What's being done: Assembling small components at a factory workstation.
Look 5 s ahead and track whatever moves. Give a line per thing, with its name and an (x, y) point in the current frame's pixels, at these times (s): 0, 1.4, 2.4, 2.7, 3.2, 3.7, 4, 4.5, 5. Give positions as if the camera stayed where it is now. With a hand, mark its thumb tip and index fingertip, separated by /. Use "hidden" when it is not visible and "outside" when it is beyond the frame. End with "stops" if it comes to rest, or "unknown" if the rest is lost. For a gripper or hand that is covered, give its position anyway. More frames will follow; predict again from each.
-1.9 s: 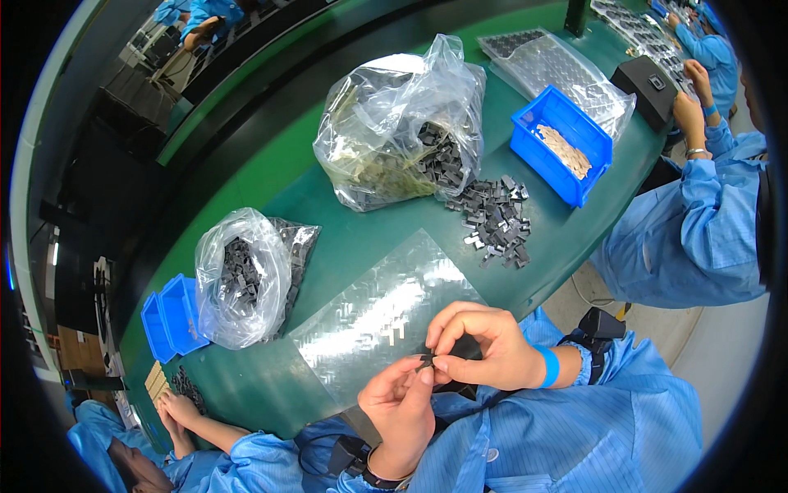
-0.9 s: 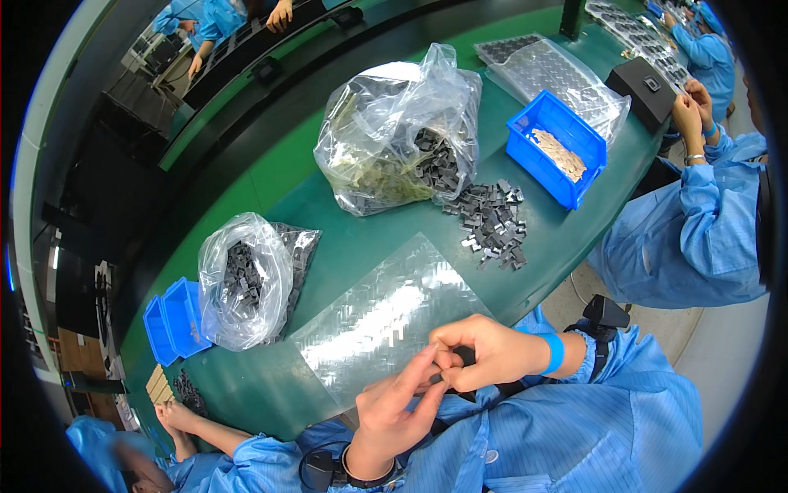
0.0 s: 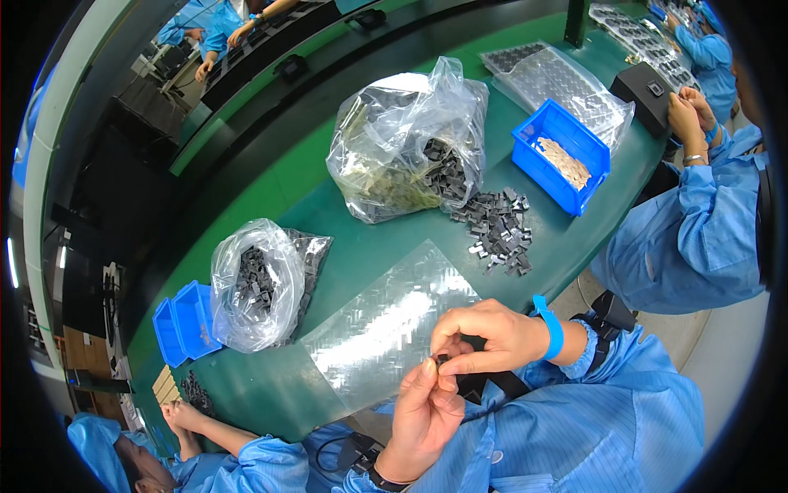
clear plastic sheet of stickers: (394, 327) (394, 327) (383, 357) (382, 365) (381, 352) (383, 340) stops
small black sticker with tan backing: hidden hidden hidden hidden hidden (402, 344) (408, 349) (420, 360) (433, 385)
left hand: (414, 363)/(435, 356) (331, 419)/(321, 405) (403, 401)/(375, 373) (403, 409)/(372, 377) (407, 403)/(384, 373) (386, 394)/(383, 371) (398, 393)/(422, 378) (440, 426)/(463, 408) (431, 395)/(441, 383)
right hand: (445, 367)/(440, 352) (451, 378)/(435, 373) (407, 379)/(404, 360) (402, 377)/(403, 365) (403, 352)/(404, 344) (424, 344)/(422, 337) (416, 339)/(415, 332) (450, 365)/(443, 357) (451, 390)/(442, 379)

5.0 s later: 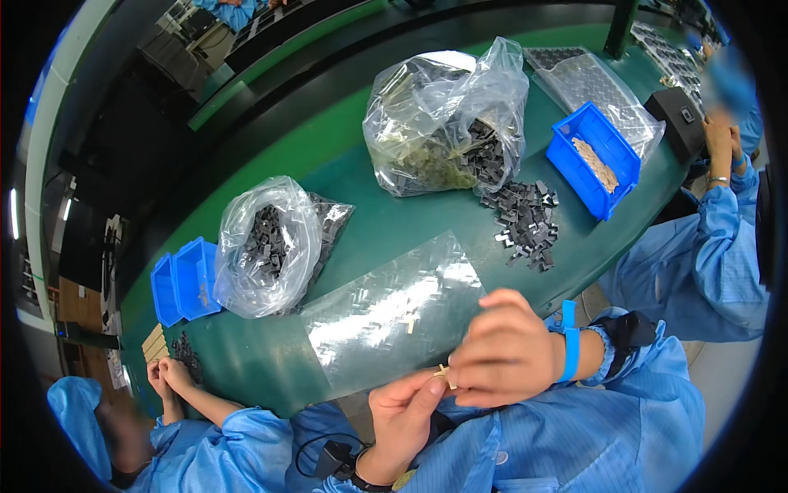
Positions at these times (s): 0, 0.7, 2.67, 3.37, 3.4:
small black sticker with tan backing: (445, 373) (445, 363) (483, 360) (500, 339) (497, 345)
left hand: (439, 384)/(450, 372) (438, 370)/(431, 359) (580, 119)/(578, 113) (484, 348)/(493, 322) (483, 354)/(492, 330)
right hand: (465, 380)/(459, 368) (461, 369)/(465, 361) (491, 364)/(496, 359) (515, 336)/(520, 329) (512, 343)/(517, 336)

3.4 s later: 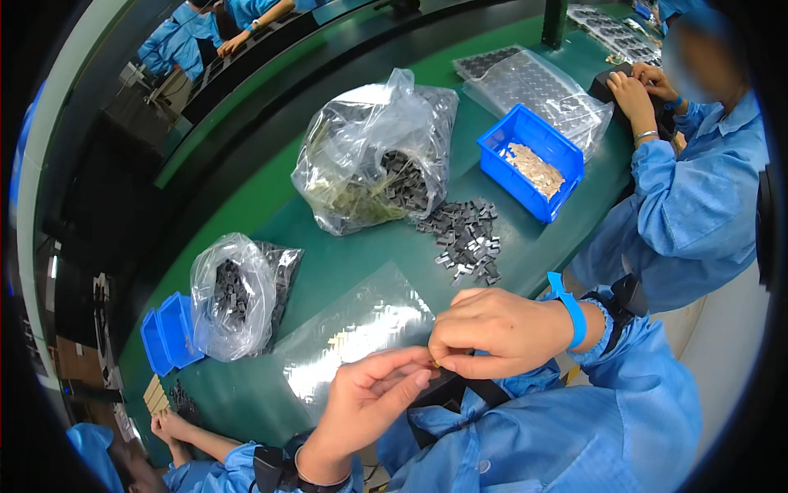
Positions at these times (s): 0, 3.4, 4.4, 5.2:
small black sticker with tan backing: (436, 365) hidden hidden (374, 416)
right hand: (447, 362)/(452, 355) (530, 195)/(522, 181) (414, 287)/(402, 251) (383, 419)/(380, 414)

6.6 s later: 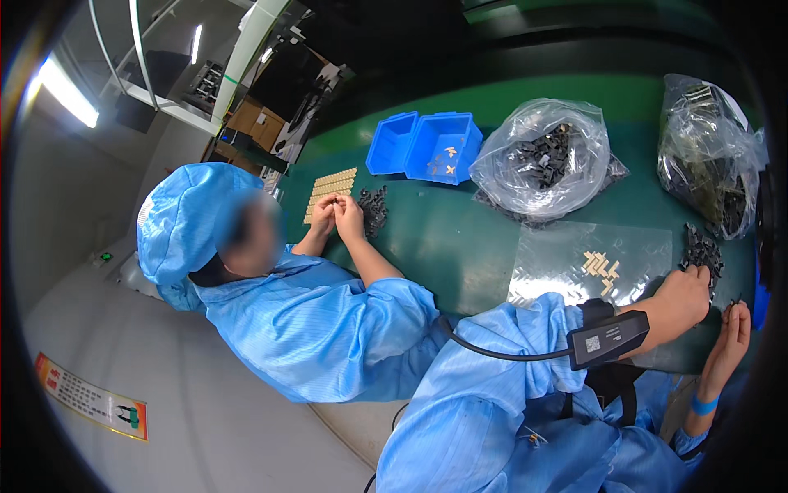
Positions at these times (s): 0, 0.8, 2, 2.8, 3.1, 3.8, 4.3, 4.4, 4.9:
small black sticker with tan backing: (734, 303) hidden (615, 351) (615, 353) (615, 353) hidden hidden hidden hidden
left hand: (685, 311)/(690, 294) (712, 291)/(717, 254) (593, 364)/(605, 345) (596, 365)/(608, 348) (596, 366)/(608, 350) (595, 373)/(606, 359) (600, 376)/(621, 344) (601, 373)/(623, 342) (599, 354)/(615, 340)
right hand: (736, 318)/(734, 307) (729, 312)/(726, 316) (622, 363)/(628, 359) (619, 365)/(629, 365) (619, 365)/(630, 364) (626, 373)/(622, 364) (612, 373)/(615, 374) (608, 369)/(615, 371) (633, 351)/(631, 345)

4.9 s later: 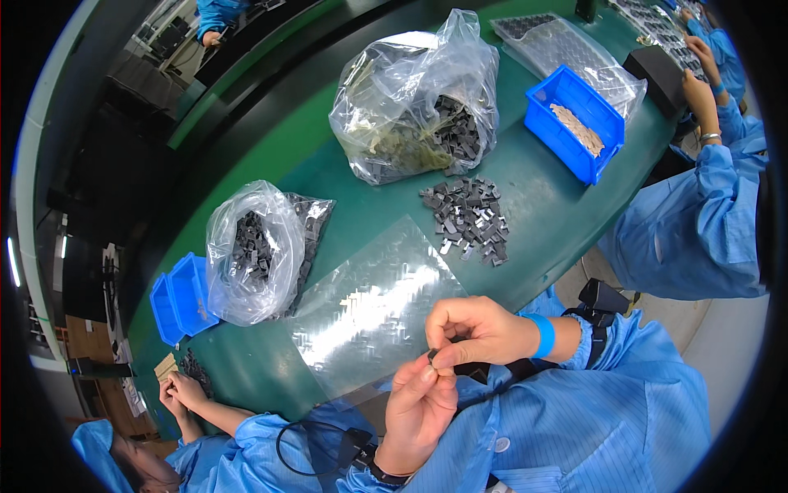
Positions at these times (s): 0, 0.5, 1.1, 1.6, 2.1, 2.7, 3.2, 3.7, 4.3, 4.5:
clear plastic sheet of stickers: (383, 307) (383, 307) (383, 307) (373, 323) (379, 338) (380, 338) (385, 331) (383, 313) stops
small black plastic part: (432, 356) (363, 365) hidden hidden hidden hidden hidden hidden hidden hidden
small black sticker with tan backing: hidden hidden hidden hidden hidden hidden (393, 326) (434, 382) (439, 367) (437, 367)
left hand: (421, 373)/(423, 354) (350, 381)/(347, 367) (368, 434)/(362, 421) (392, 378)/(364, 350) (410, 395)/(366, 356) (412, 399)/(373, 358) (405, 384)/(443, 371) (446, 393)/(443, 368) (440, 379)/(447, 364) (444, 378)/(448, 364)
right hand: (439, 360)/(439, 349) (443, 383)/(428, 355) (440, 367)/(426, 357) (436, 389)/(428, 382) (403, 346)/(387, 336) (401, 351)/(395, 339) (405, 326)/(408, 316) (448, 379)/(437, 372) (463, 369)/(447, 360) (466, 371)/(458, 361)

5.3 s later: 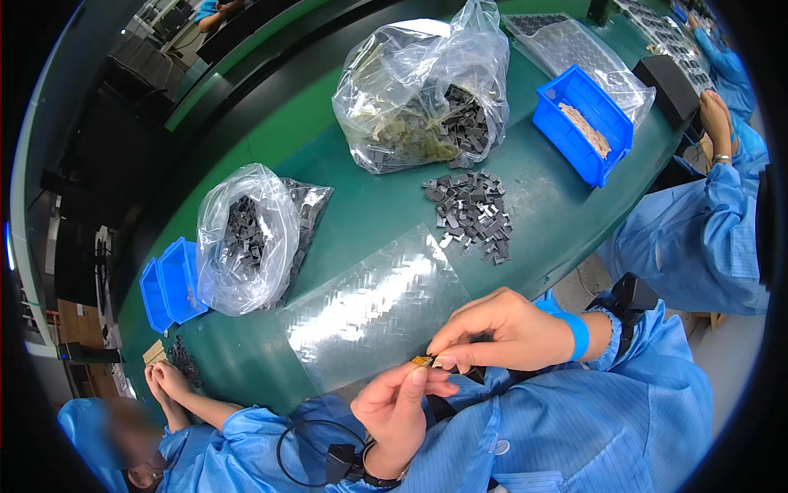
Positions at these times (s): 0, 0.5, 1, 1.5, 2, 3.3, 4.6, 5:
small black sticker with tan backing: (427, 361) (424, 366) (422, 366) (419, 368) (423, 366) hidden (517, 228) (520, 221)
left hand: (417, 374)/(426, 362) (416, 371)/(414, 356) (420, 372)/(414, 360) (407, 376)/(429, 370) (416, 377)/(422, 364) (416, 385)/(417, 383) (490, 282)/(484, 258) (483, 262)/(484, 240)
right hand: (450, 358)/(436, 351) (441, 367)/(433, 357) (435, 367)/(421, 361) (427, 372)/(413, 362) (440, 374)/(419, 361) (616, 117)/(618, 114) (533, 236)/(536, 231) (530, 229)/(530, 228)

